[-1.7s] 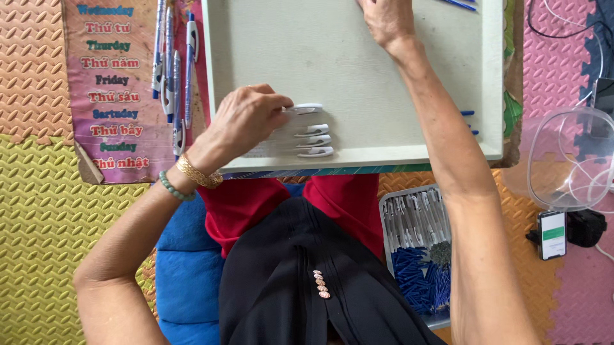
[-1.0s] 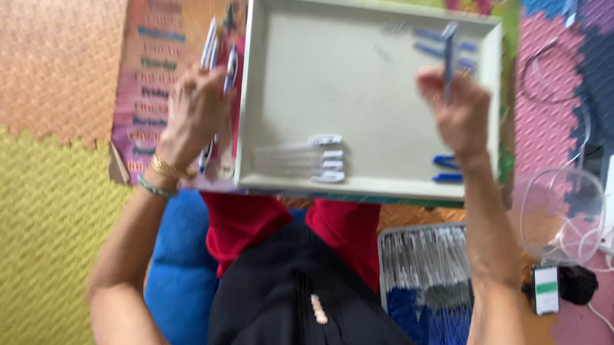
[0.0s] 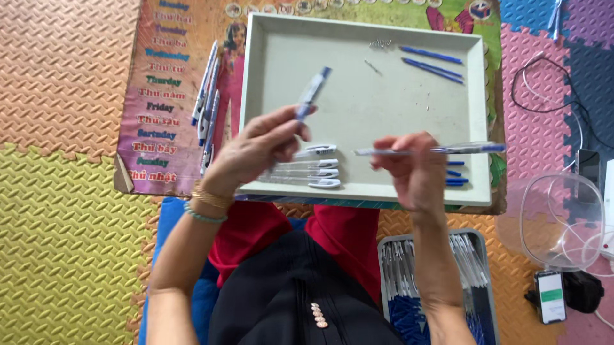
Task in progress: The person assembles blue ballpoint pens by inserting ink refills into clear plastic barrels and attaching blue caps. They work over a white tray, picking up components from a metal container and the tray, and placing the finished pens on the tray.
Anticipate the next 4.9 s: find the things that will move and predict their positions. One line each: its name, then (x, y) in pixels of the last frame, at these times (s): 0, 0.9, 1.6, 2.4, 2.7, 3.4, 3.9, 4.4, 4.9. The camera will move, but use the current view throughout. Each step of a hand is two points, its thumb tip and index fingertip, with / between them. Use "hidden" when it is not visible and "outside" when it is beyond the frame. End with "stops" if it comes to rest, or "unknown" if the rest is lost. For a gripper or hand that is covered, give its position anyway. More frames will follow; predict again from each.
clear blue ballpoint pen: (432, 149) (417, 150) (420, 157) (450, 114) (426, 97) (502, 109) (469, 137) (403, 136) (429, 127)
clear pen barrel with white clip: (299, 115) (327, 144) (332, 148) (342, 158) (342, 162) (332, 169) (336, 167) (350, 157) (336, 123)
blue pen plunger: hidden hidden hidden (375, 127) (399, 129) (451, 134) (446, 156) stops
left hand: (292, 124)/(309, 108) (325, 137)/(346, 129) (330, 141)/(350, 127) (334, 155)/(354, 140) (337, 159)/(358, 143) (323, 169)/(344, 157) (325, 169)/(345, 156) (339, 160)/(350, 161) (323, 124)/(336, 124)
right hand: (431, 141)/(402, 145) (370, 141)/(380, 139) (364, 141)/(377, 144) (397, 122)/(385, 119) (381, 125)/(373, 131) (476, 110)/(477, 122) (456, 153)/(467, 156) (380, 135)/(354, 140) (383, 144)/(376, 138)

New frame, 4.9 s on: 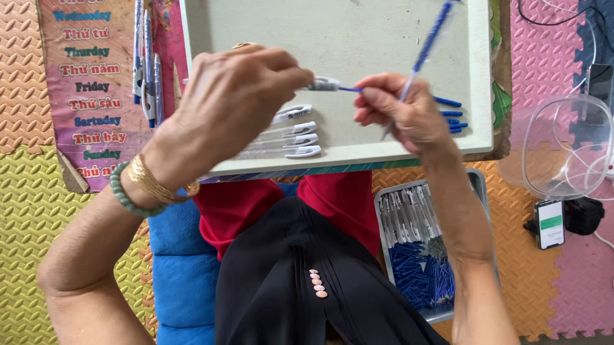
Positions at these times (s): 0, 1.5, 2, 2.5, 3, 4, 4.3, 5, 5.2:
clear blue ballpoint pen: (419, 67) (363, 44) (352, 4) (403, 22) (487, 53) (392, 85) (401, 92) (404, 141) (402, 144)
clear pen barrel with white clip: (297, 83) (258, 56) (265, 103) (245, 111) stops
clear pen barrel with white clip: (137, 53) (137, 53) (137, 53) (137, 53) (141, 49) (302, 160) (307, 153) (309, 139) (307, 139)
left hand: (287, 82)/(303, 81) (284, 53)/(279, 69) (272, 105)/(276, 96) (226, 82)/(229, 72) (131, 49)/(135, 50) (305, 149)/(316, 136) (314, 152)/(332, 137) (310, 140)/(326, 120) (310, 141)/(326, 120)
right hand: (366, 96)/(357, 89) (328, 68)/(317, 63) (340, 9)/outside unknown

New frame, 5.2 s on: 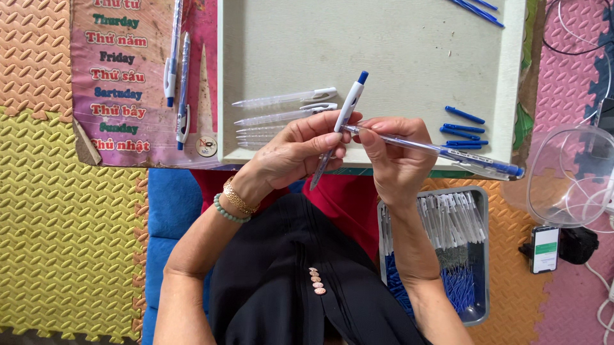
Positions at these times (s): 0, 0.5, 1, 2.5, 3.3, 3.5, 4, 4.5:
clear blue ballpoint pen: (434, 150) (434, 152) (439, 170) (493, 89) (425, 102) (421, 99) (496, 73) (512, 45)
clear pen barrel with white clip: (336, 134) (339, 134) (340, 134) (347, 157) (341, 116) (336, 96) (317, 77) (317, 74)
blue pen plunger: (363, 78) (361, 77) (372, 79) (466, 117) (469, 94) stops
blue ink refill: hidden hidden hidden hidden hidden (405, 109) (429, 85) (465, 21)
left hand: (338, 137)/(355, 118) (343, 137)/(354, 113) (343, 138)/(354, 110) (349, 161)/(370, 138) (343, 120)/(360, 113) (354, 103)/(351, 114) (315, 77)/(330, 71) (320, 81)/(333, 67)
right hand: (362, 130)/(377, 130) (362, 126)/(377, 130) (374, 133)/(380, 143) (483, 103)/(483, 102) (402, 99)/(373, 103) (392, 99)/(370, 100) (439, 92)/(432, 91) (483, 33)/(475, 32)

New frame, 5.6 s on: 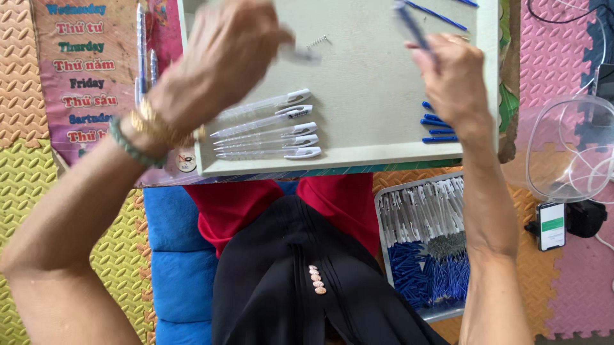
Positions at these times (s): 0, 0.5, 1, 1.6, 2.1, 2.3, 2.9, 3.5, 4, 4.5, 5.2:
clear blue ballpoint pen: (418, 36) (325, 5) (369, 53) (440, 132) (346, 128) (350, 122) (407, 120) (397, 137) (392, 145) (391, 164) (350, 197)
clear pen barrel with white clip: (283, 46) (258, 91) (242, 103) stops
clear pen barrel with white clip: (141, 56) (141, 56) (141, 49) (128, 64) (261, 161) (285, 158) (296, 139) (293, 139) (292, 142) (299, 141) (298, 144)
blue pen plunger: hidden hidden hidden hidden (307, 96) (332, 90) (333, 83) (318, 81) (311, 86) (314, 81) (314, 89)
left hand: (270, 49)/(279, 53) (254, 86)/(264, 67) (148, 67)/(138, 49) (129, 69)/(127, 58) (287, 148)/(291, 146) (296, 153)/(303, 154) (298, 146)/(315, 127) (299, 141)/(314, 121) (301, 148)/(316, 122) (308, 147)/(317, 119) (303, 148)/(312, 124)
right hand: (408, 51)/(406, 42) (329, 23)/(332, 16) outside (436, 121)/(395, 118) (334, 124)/(300, 125) (338, 111)/(310, 113) (399, 121)/(357, 110) (327, 132)/(341, 130) (319, 132)/(336, 131) (318, 136)/(334, 138) (302, 154)/(314, 157)

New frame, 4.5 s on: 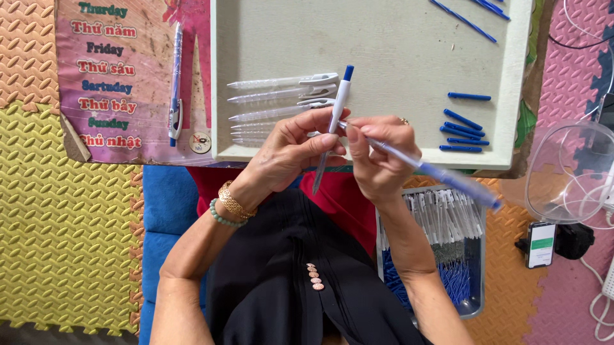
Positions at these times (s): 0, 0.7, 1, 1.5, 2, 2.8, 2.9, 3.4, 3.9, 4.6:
clear blue ballpoint pen: (419, 165) (374, 193) (380, 191) (389, 188) (395, 189) (333, 56) (325, 53) (421, 42) (457, 31) (534, 77)
clear pen barrel with white clip: (331, 131) (325, 135) (326, 135) (327, 138) (334, 132) (290, 96) (283, 89) (310, 108) (326, 122) (321, 128)
blue pen plunger: (348, 73) (346, 81) (347, 82) (353, 88) (365, 90) (315, 33) (305, 29) (352, 64) (388, 81) (471, 115)
left hand: (334, 139)/(344, 112) (327, 139)/(337, 117) (327, 140)/(337, 118) (328, 141)/(338, 119) (335, 139)/(343, 113) (296, 100)/(305, 71) (289, 96)/(299, 67) (314, 122)/(328, 96) (333, 131)/(347, 107) (329, 135)/(345, 110)
right hand: (348, 129)/(364, 133) (330, 145)/(342, 149) (334, 144)/(347, 149) (336, 144)/(351, 150) (343, 140)/(358, 148) (332, 82)/(326, 75) (330, 80)/(324, 74) (374, 67)/(360, 44) (420, 52)/(403, 68) (494, 95)/(491, 101)

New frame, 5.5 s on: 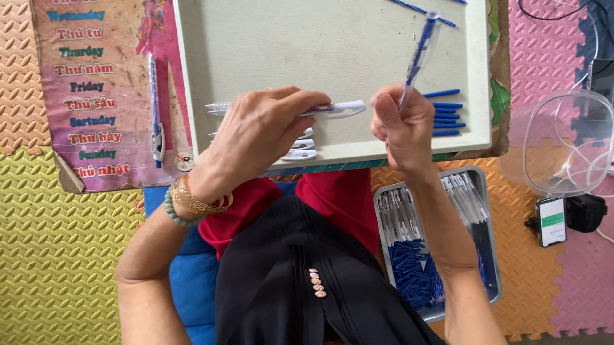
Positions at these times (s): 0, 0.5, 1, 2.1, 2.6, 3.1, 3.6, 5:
clear blue ballpoint pen: (414, 67) (390, 82) (384, 81) (443, 85) (423, 87) (488, 36) outside (494, 8)
clear pen barrel with white clip: (307, 111) (291, 90) (292, 73) (266, 124) (277, 124) stops
blue ink refill: hidden hidden (350, 94) (370, 98) (355, 114) (410, 55) (418, 10) (429, 0)
left hand: (311, 115)/(326, 101) (313, 90)/(314, 96) (313, 76)/(312, 96) (271, 130)/(280, 118) (318, 117)/(324, 112) (311, 44)/(311, 48) outside (154, 95)/(153, 77)
right hand: (385, 99)/(381, 112) (371, 86)/(349, 89) (358, 90)/(347, 89) (409, 99)/(402, 100) (387, 111)/(383, 110) (450, 60)/(447, 65) (453, 19)/(456, 22) (464, 29)/(451, 47)

